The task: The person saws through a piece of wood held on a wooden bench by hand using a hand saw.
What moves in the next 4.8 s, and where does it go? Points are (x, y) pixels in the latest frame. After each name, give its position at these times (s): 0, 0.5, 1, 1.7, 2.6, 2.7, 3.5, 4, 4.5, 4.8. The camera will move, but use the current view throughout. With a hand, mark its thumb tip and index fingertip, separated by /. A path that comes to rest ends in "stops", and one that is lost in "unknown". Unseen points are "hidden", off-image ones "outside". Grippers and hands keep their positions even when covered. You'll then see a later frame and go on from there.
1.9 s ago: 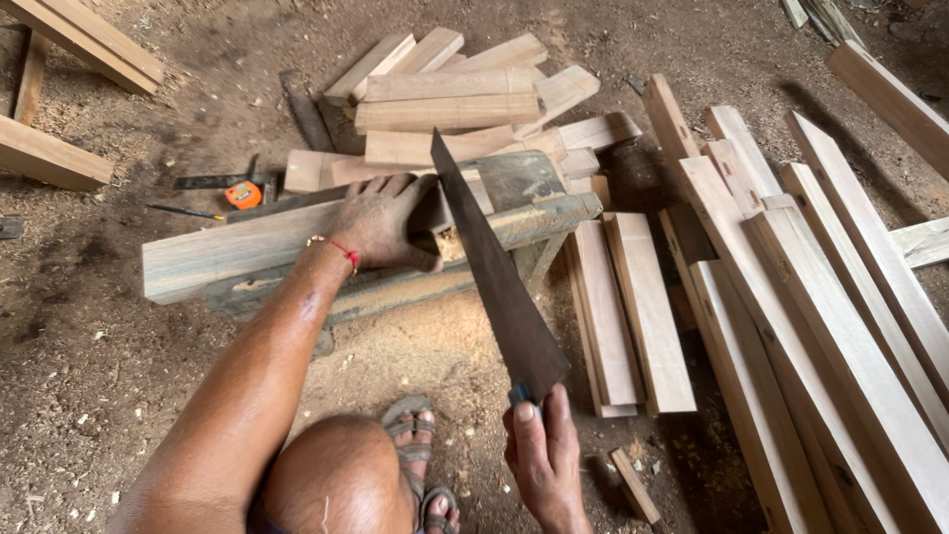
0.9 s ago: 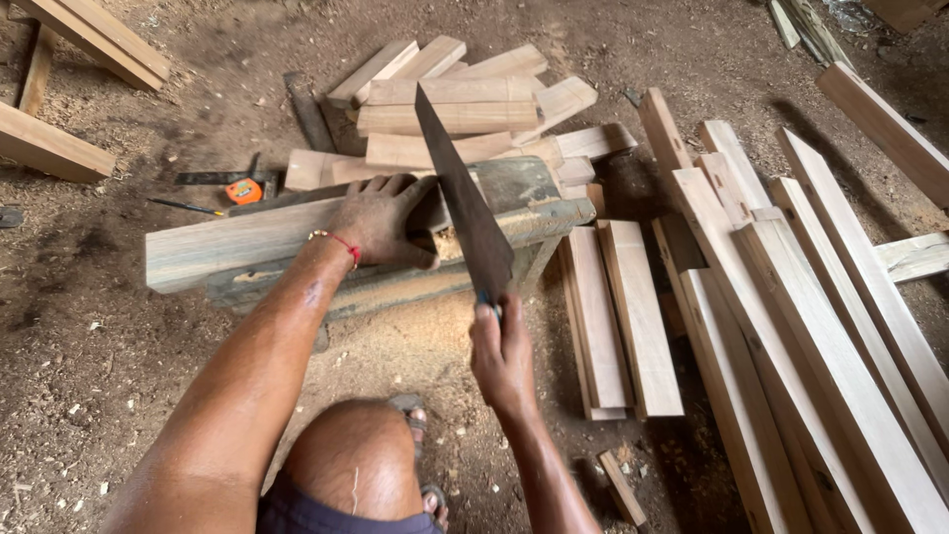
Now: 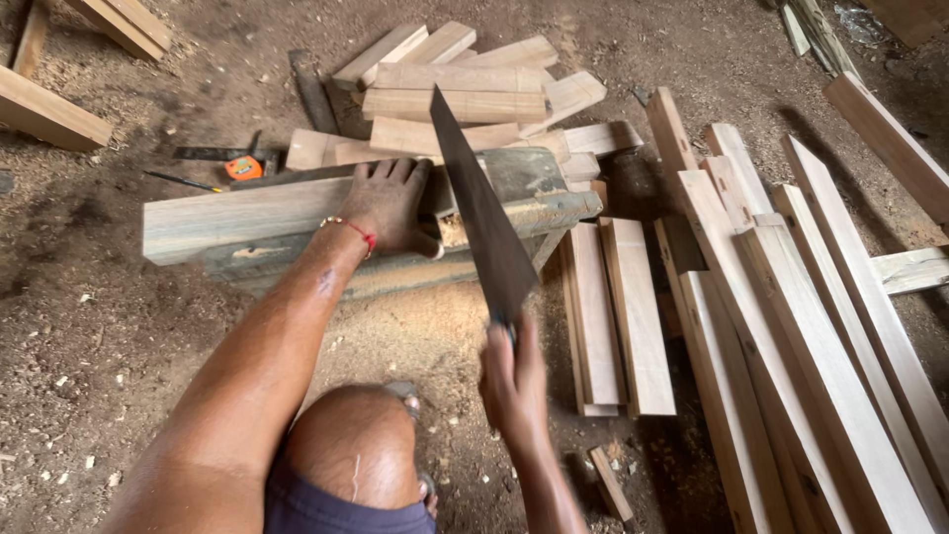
hand saw: (489, 242) (479, 210) (510, 295) (498, 263) (490, 237) (515, 311) (494, 231) (489, 231) (530, 342) (489, 218)
right hand: (499, 335)/(503, 321) (485, 288)/(491, 279) (520, 398)/(523, 379) (506, 366)/(516, 340) (495, 323)/(496, 311) (523, 416)/(513, 414) (497, 318)/(505, 301) (495, 310)/(503, 296) (534, 431)/(523, 420) (489, 302)/(500, 285)

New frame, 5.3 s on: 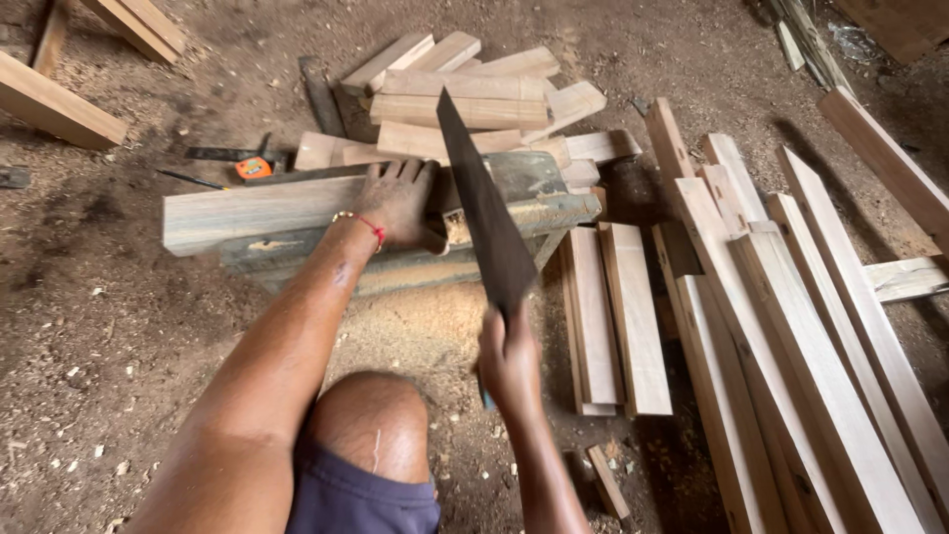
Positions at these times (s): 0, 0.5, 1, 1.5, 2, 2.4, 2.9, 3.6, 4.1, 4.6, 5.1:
hand saw: (494, 237) (540, 350) (533, 361) (501, 262) (491, 217) (532, 355) (526, 335) (531, 361) (499, 252) (491, 230) (517, 305)
right hand: (495, 321)/(500, 308) (541, 458)/(534, 442) (539, 464)/(532, 453) (503, 350)/(501, 354) (493, 295)/(499, 286) (531, 465)/(531, 446) (525, 441)/(512, 453) (534, 465)/(528, 465) (502, 340)/(504, 333) (494, 316)/(501, 309) (522, 397)/(518, 399)

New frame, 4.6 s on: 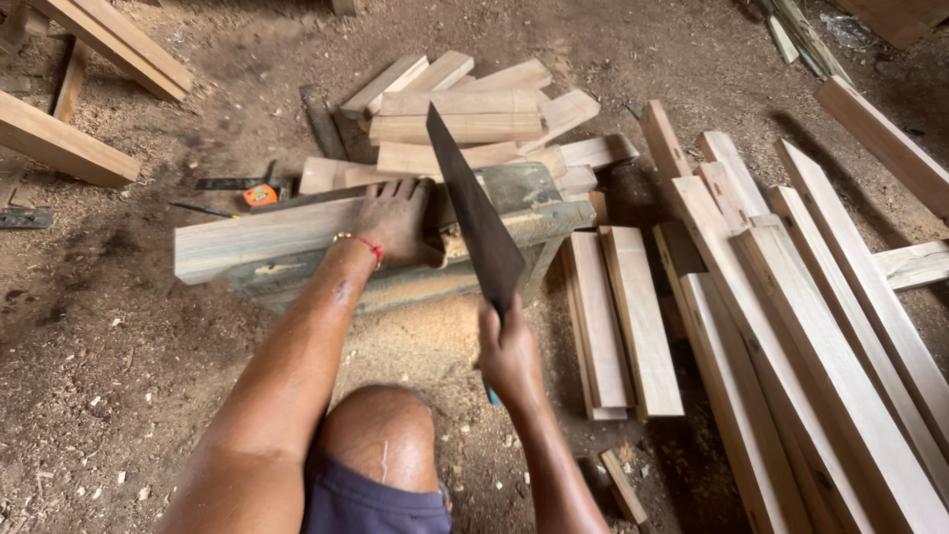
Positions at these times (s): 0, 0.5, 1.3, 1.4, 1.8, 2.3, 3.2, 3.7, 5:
hand saw: (485, 237) (515, 309) (488, 233) (490, 257) (508, 306) (530, 375) (571, 376) (570, 365) (569, 366)
left hand: (441, 268)/(419, 176) (440, 265)/(420, 171) (442, 264)/(422, 172) (439, 264)/(421, 171) (436, 263)/(417, 168) (440, 265)/(422, 169) (441, 208)/(414, 158) (435, 204)/(415, 157) (446, 216)/(439, 177)
right hand: (492, 322)/(500, 314) (524, 401)/(521, 404) (492, 308)/(495, 303) (497, 347)/(501, 336) (514, 395)/(509, 404) (531, 478)/(533, 468) (570, 492)/(574, 463) (560, 462)/(546, 447) (557, 460)/(543, 449)

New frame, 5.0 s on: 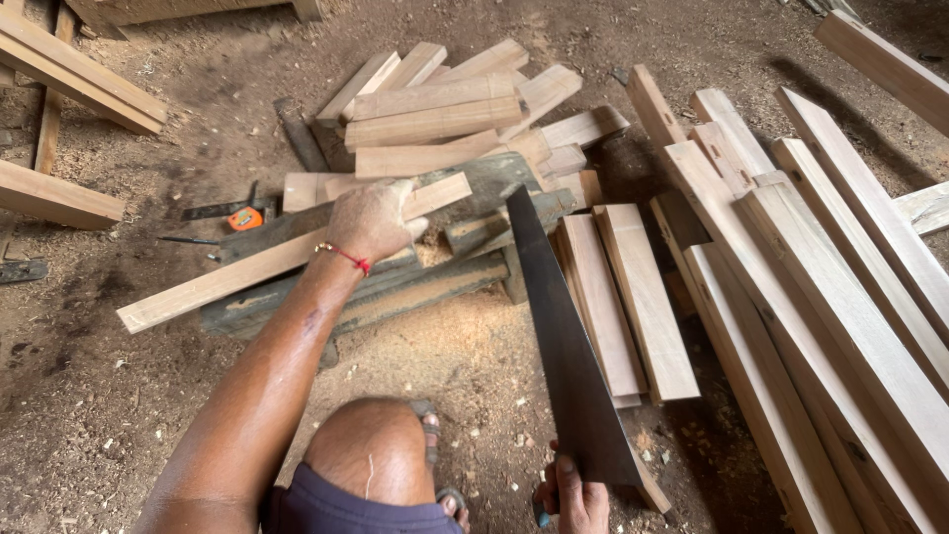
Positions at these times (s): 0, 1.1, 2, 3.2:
hand saw: (571, 360) (573, 364) (505, 343) (482, 320)
long pale wooden plank: (297, 252) (294, 228) (294, 245) (297, 246)
left hand: (422, 225)/(410, 187) (402, 188)/(386, 179) (418, 274)/(386, 183) (413, 272)/(383, 184)
right hand: (567, 458)/(554, 448) (569, 458)/(567, 440) (527, 448)/(516, 453) (507, 419)/(497, 426)

